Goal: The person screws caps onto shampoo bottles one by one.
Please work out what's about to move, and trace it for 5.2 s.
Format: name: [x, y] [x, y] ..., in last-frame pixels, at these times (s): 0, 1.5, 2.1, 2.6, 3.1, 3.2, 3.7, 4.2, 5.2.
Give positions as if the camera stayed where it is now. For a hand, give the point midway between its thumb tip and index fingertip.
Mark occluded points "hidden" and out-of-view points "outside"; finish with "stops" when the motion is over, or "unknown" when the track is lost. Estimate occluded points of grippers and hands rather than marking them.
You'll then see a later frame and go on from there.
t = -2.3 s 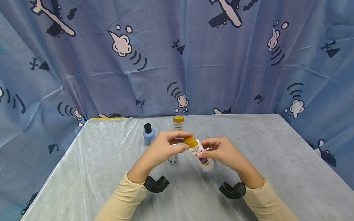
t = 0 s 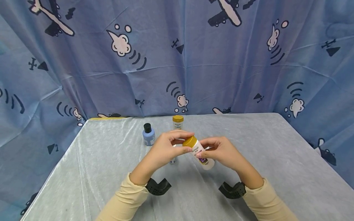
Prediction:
gold bottle cap: [190, 142] [191, 140] [192, 144] [191, 136] [188, 136] [188, 136] [188, 135] [192, 138] [192, 135]
left hand: [199, 142] [197, 139] [197, 143] [195, 136] [195, 135] [195, 135] [196, 135] stops

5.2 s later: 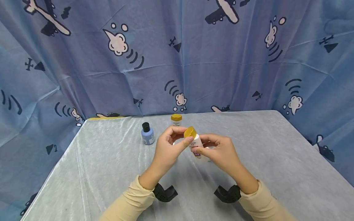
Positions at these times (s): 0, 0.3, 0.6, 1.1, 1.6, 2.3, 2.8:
white shampoo bottle with purple label: [198, 147] [198, 148] [199, 150] [199, 154] [199, 157] [199, 152] [199, 134]
gold bottle cap: [190, 133] [190, 134] [191, 134] [193, 137] [193, 139] [195, 137] [198, 118]
left hand: [196, 134] [196, 135] [196, 136] [198, 139] [199, 139] [200, 136] [202, 117]
right hand: [199, 145] [199, 144] [199, 146] [202, 150] [202, 150] [202, 147] [204, 128]

